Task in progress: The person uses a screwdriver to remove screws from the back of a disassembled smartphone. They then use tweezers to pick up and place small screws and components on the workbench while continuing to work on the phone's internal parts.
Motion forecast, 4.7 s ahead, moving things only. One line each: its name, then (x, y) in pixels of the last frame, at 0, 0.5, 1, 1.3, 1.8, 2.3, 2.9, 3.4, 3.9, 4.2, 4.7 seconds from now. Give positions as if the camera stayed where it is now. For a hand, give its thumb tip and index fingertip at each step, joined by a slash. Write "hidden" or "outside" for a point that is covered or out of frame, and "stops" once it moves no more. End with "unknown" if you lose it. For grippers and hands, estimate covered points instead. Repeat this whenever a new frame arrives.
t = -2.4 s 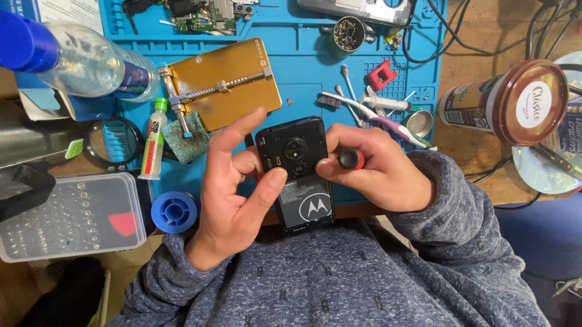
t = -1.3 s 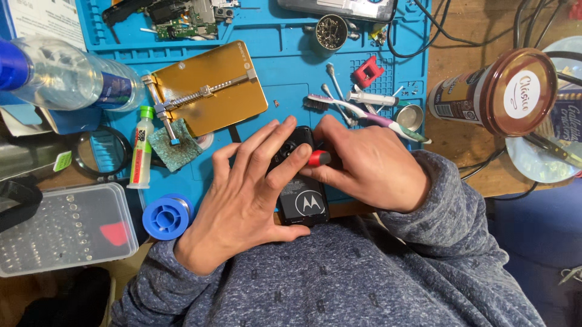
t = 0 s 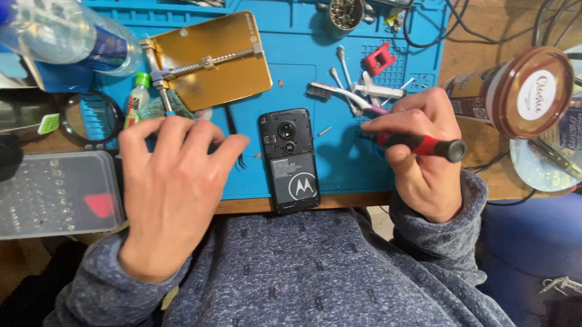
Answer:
red and black screwdriver: (414, 144) (509, 176) (513, 182) (502, 176) (499, 174) (503, 174) (501, 172) (500, 170) (501, 168) (500, 168) (498, 172)
black curved tweezers: (232, 132) (315, 91) (376, 61) (374, 56) (381, 53) (379, 55) (372, 58) (380, 55) (381, 57) (372, 63) (361, 124)
left hand: (205, 124)/(229, 153) (289, 138)/(293, 138) (360, 78)/(361, 66) (364, 71)/(359, 62) (368, 60)/(359, 67) (364, 66)/(357, 72) (362, 69)/(358, 65) (369, 67)/(361, 67) (366, 70)/(358, 71) (363, 77)/(356, 78) (349, 142)/(338, 138)
right hand: (402, 155)/(368, 124) (536, 202)/(484, 155) (543, 206)/(491, 173) (526, 188)/(477, 178) (530, 199)/(469, 175) (532, 194)/(470, 171) (527, 192)/(465, 171) (525, 191)/(463, 170) (526, 189)/(465, 169) (526, 189)/(465, 169) (526, 194)/(469, 167)

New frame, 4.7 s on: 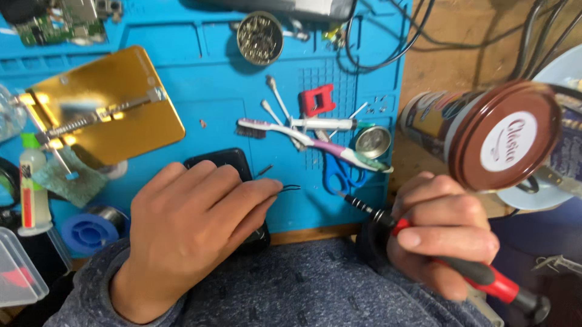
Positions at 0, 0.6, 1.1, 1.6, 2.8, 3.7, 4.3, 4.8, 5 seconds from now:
red and black screwdriver: (436, 253) (377, 232) (355, 225) (346, 263) (352, 279) (290, 288) (290, 287) stops
black curved tweezers: (280, 190) (263, 199) (239, 209) (190, 236) (143, 244) (138, 227) (140, 221) stops
tiny screw: hidden hidden (272, 200) (242, 232) (236, 240) (173, 245) (177, 239) (180, 234) (179, 235)
left hand: (279, 196)/(268, 190) (256, 195)/(244, 207) (224, 214)/(227, 203) (240, 248)/(230, 224) (179, 250)/(196, 241) (155, 239)/(187, 229) (162, 230)/(189, 221) stops
right hand: (460, 294)/(409, 235) (371, 250)/(378, 224) (343, 235)/(352, 213) (356, 298)/(371, 255) (376, 325)/(380, 281) outside/(313, 287) outside/(312, 289) (300, 322)/(308, 291) outside/(310, 290)

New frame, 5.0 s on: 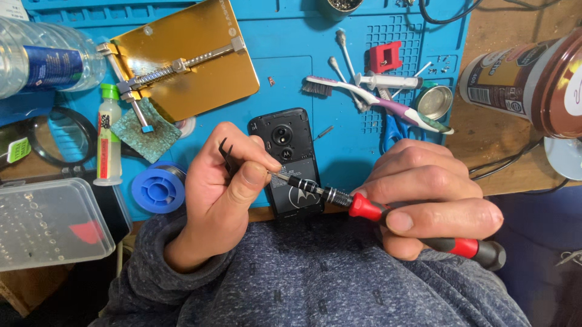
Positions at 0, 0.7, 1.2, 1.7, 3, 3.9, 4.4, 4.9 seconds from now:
red and black screwdriver: (385, 215) (379, 220) (406, 203) (452, 156) (375, 122) (341, 130) (327, 130) (346, 127)
black curved tweezers: (229, 159) (225, 169) hidden hidden (233, 105) stops
tiny screw: (270, 172) (270, 172) (300, 140) (322, 115) (287, 109) hidden hidden hidden
left hand: (256, 165)/(268, 169) (258, 170)/(265, 166) (233, 176)/(233, 162) (270, 140)/(271, 129) (231, 135)/(255, 109) (240, 145)/(262, 121) (241, 151)/(261, 129) (252, 147)/(268, 129)
right hand: (399, 254)/(405, 220) (380, 244)/(396, 227) (424, 236)/(431, 209) (461, 172)/(465, 125) (396, 159)/(440, 54) (366, 151)/(392, 151) (343, 141)/(365, 133) (375, 137)/(401, 133)

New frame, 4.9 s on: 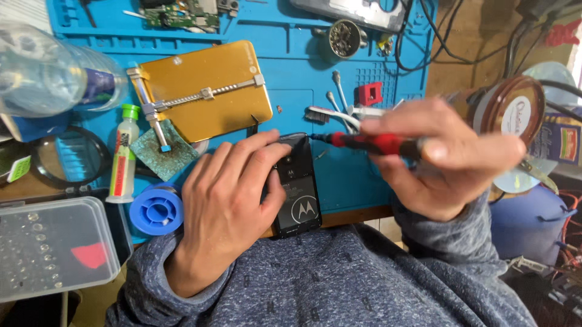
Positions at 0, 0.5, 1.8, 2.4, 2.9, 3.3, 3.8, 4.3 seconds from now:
left hand: (270, 164)/(286, 148) (264, 162)/(285, 153) (265, 159)/(286, 136) (264, 164)/(281, 128) (264, 162)/(283, 130) stops
right hand: (386, 153)/(431, 144) (367, 155)/(447, 141) (360, 160)/(424, 149) (377, 168)/(442, 138) (369, 161)/(437, 143) (365, 157)/(426, 147) (370, 160)/(439, 143) (365, 159)/(428, 143)

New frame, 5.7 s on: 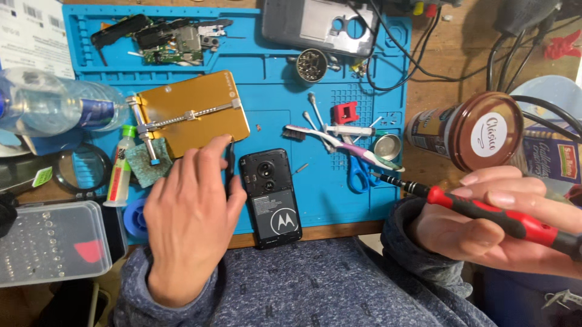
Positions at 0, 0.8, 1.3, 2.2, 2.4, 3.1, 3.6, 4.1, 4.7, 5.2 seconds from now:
red and black screwdriver: (482, 213) (474, 226) (467, 232) (462, 234) (464, 228) (468, 228) (456, 214) (446, 217) stops
black curved tweezers: (230, 163) (315, 124) (314, 120) (323, 119) (321, 121) (298, 175) (308, 148) (324, 127) (322, 126) (313, 139)
left hand: (227, 178)/(225, 143) (314, 123)/(317, 116) (307, 124)/(305, 114) (319, 122)/(314, 116) (315, 121)/(311, 117) (294, 181)/(285, 176) (303, 153)/(294, 146) (321, 126)/(313, 127) (316, 118)/(293, 143) (312, 144)/(303, 138)
right hand: (498, 237)/outside (542, 223)/outside (477, 241)/(561, 239) (475, 241)/(560, 244) (474, 231)/(543, 229) (491, 251)/(557, 256) (459, 228)/(552, 238) (450, 229)/(468, 205) (449, 229)/(458, 210) (451, 224)/(462, 210)

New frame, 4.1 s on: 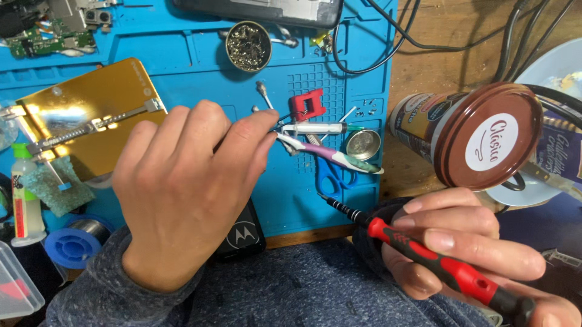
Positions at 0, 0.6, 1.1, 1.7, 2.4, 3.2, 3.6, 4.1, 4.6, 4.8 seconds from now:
red and black screwdriver: (427, 260) (423, 262) (425, 262) (408, 254) (342, 221) (362, 241) (376, 233) (372, 248) (367, 250) (364, 250)
black curved tweezers: (278, 124) (275, 122) (260, 144) (250, 196) (243, 198) (187, 193) (188, 206) (200, 229) (215, 238) (216, 239)
tiny screw: hidden hidden hidden hidden (267, 195) (237, 218) (252, 208) (239, 223) stops
left hand: (276, 120)/(262, 124) (268, 109)/(236, 148) (257, 152)/(249, 141) (242, 202)/(226, 201) (230, 201)/(221, 199) (186, 220)/(203, 211) (239, 237)/(232, 208) (244, 221)/(232, 215) (241, 217)/(235, 216) (240, 218)/(236, 214)
right hand: (429, 282)/(458, 244) (428, 282)/(444, 247) (431, 278)/(450, 250) (412, 280)/(456, 268) (346, 244)/(341, 205) (391, 268)/(469, 266) (408, 258)/(497, 258) (401, 282)/(406, 225) (390, 287)/(422, 246) (387, 287)/(414, 241)

